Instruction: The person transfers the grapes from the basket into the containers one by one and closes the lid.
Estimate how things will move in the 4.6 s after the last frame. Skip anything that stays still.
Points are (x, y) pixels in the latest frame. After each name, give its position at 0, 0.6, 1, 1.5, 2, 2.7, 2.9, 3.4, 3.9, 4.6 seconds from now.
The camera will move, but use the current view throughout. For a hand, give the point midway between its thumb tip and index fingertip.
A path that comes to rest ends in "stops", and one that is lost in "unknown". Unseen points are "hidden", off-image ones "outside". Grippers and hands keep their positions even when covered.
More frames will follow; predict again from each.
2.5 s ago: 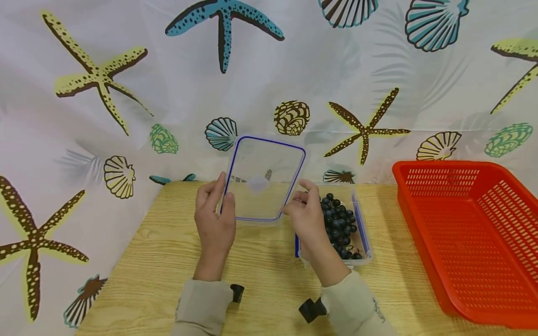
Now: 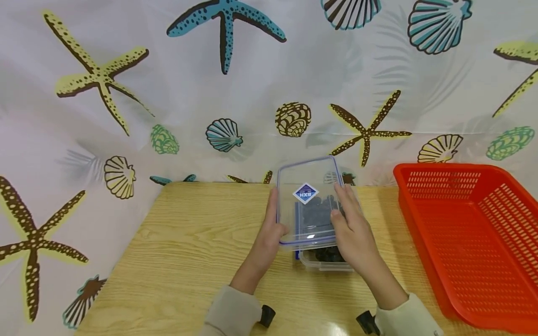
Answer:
clear plastic lid with blue rim: (311, 203) (323, 218) (326, 219) (330, 221) (334, 222) stops
left hand: (265, 200) (279, 211) (283, 214) (286, 214) (290, 213) (290, 215) (290, 213) (291, 207) stops
right hand: (313, 192) (325, 204) (331, 207) (335, 212) (338, 215) (337, 214) (335, 210) (335, 200) (334, 201) (339, 203)

